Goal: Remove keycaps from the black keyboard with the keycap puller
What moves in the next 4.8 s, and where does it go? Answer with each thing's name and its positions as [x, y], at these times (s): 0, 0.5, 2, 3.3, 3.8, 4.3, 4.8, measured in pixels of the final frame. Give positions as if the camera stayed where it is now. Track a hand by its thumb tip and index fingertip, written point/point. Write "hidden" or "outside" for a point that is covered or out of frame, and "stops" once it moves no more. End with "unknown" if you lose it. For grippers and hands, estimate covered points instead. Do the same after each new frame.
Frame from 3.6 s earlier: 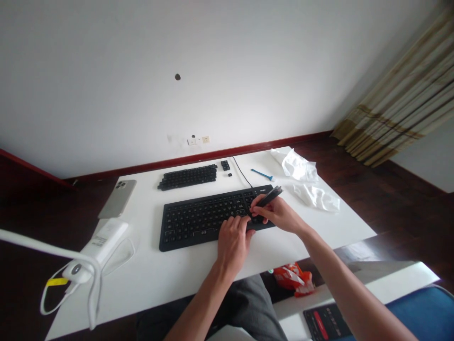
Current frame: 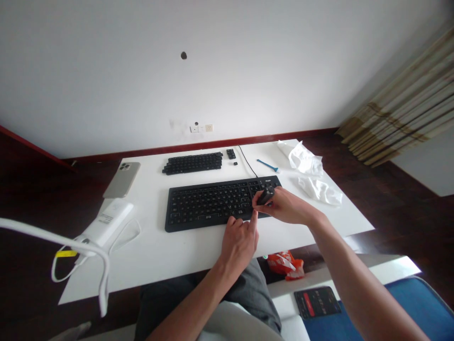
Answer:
black pen-shaped keycap puller: [265, 197] [265, 200] [296, 158] stops
small black keycap: hidden [255, 212] [256, 207] [231, 168] stops
left hand: [254, 228]/[257, 211] [254, 228]/[258, 210] [252, 226]/[257, 209] [231, 170]/[230, 168] stops
right hand: [256, 207]/[256, 211] [258, 210]/[254, 212] [277, 162]/[276, 161] [283, 161]/[281, 162] stops

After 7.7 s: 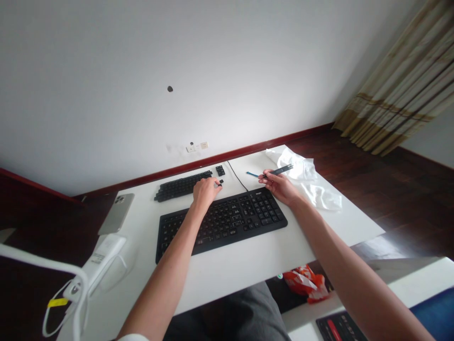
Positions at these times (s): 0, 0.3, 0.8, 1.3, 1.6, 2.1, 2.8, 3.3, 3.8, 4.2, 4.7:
black pen-shaped keycap puller: [278, 170] [278, 171] [278, 171] [278, 171] [278, 171] [278, 171] [277, 171] [279, 172] [278, 204] [271, 208] [261, 215]
left hand: [221, 187]/[219, 185] [220, 187]/[218, 185] [220, 187]/[218, 184] [221, 187]/[219, 185] [221, 186]/[218, 184] [220, 187]/[218, 184] [218, 188]/[217, 183] [248, 236]/[245, 224] [252, 238]/[251, 224] [251, 238]/[250, 224] [253, 248]/[257, 228]
right hand: [266, 173]/[265, 174] [266, 174]/[265, 174] [266, 174]/[265, 174] [266, 174]/[265, 174] [266, 174]/[265, 174] [266, 174]/[265, 174] [266, 174]/[265, 174] [264, 174]/[264, 175] [258, 211]/[259, 209] [255, 218]/[254, 217] [253, 227]/[249, 229]

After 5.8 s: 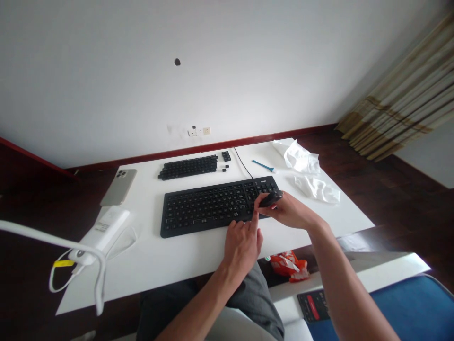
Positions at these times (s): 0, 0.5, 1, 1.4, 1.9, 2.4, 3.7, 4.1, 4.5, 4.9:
black pen-shaped keycap puller: [270, 199] [279, 199] [282, 175] [292, 169] stops
small black keycap: hidden [256, 209] [257, 208] [256, 209] [257, 207] [233, 175] [227, 169] stops
left hand: [256, 230]/[257, 210] [255, 231]/[259, 209] [255, 230]/[258, 210] [256, 215]/[257, 207] [256, 210]/[258, 207] [234, 176]/[234, 174] [228, 172]/[228, 170] stops
right hand: [259, 208]/[257, 211] [264, 208]/[259, 209] [264, 183]/[262, 183] [277, 170]/[276, 169] stops

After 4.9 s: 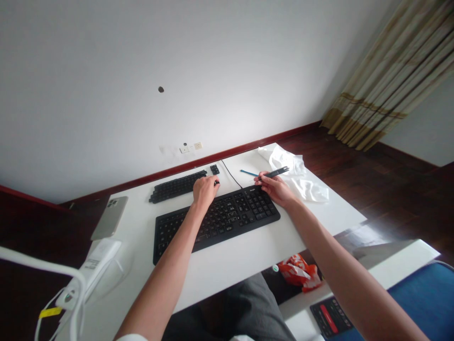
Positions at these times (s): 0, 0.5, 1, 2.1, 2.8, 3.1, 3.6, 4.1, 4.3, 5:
black pen-shaped keycap puller: [274, 173] [274, 173] [275, 174] [266, 203] [251, 210] [256, 207] [272, 207] [268, 171] [262, 164] [270, 166]
small black keycap: hidden hidden hidden hidden hidden hidden [253, 220] [256, 219] [252, 217] [236, 202]
left hand: [218, 185]/[219, 182] [219, 184]/[218, 182] [251, 227]/[246, 215] [252, 232]/[254, 225] [257, 241]/[256, 229] [258, 241]/[255, 225] [258, 242]/[255, 219] [256, 241]/[258, 219] [253, 233]/[255, 217] [238, 203]/[237, 200]
right hand: [261, 176]/[260, 176] [262, 176]/[261, 177] [261, 176]/[261, 177] [252, 214]/[253, 214] [251, 218]/[250, 223] [253, 219]/[251, 223] [257, 217]/[256, 218] [251, 179]/[252, 179] [248, 171]/[250, 172] [259, 168]/[260, 168]

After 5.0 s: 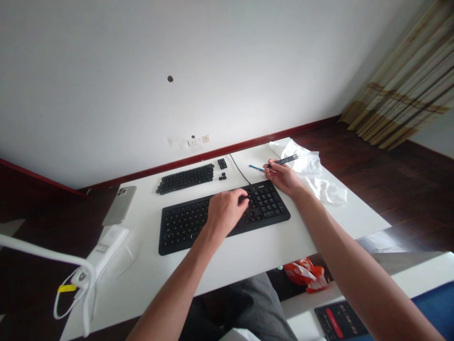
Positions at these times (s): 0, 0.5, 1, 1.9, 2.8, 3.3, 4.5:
black pen-shaped keycap puller: [283, 161] [282, 161] [281, 161] [275, 162] [268, 170] [267, 171] [272, 173]
small black keycap: [243, 198] [228, 175] stops
left hand: [246, 199]/[245, 196] [229, 177]/[230, 175] [228, 177]/[228, 174] [261, 206]/[255, 190] [263, 208]/[255, 193] [257, 204]/[255, 193] [255, 202]/[260, 193]
right hand: [270, 163]/[271, 163] [270, 163]/[269, 163] [269, 164]/[269, 164] [264, 167]/[263, 166] [255, 182]/[257, 182] [254, 182]/[257, 183] [261, 188]/[259, 187]

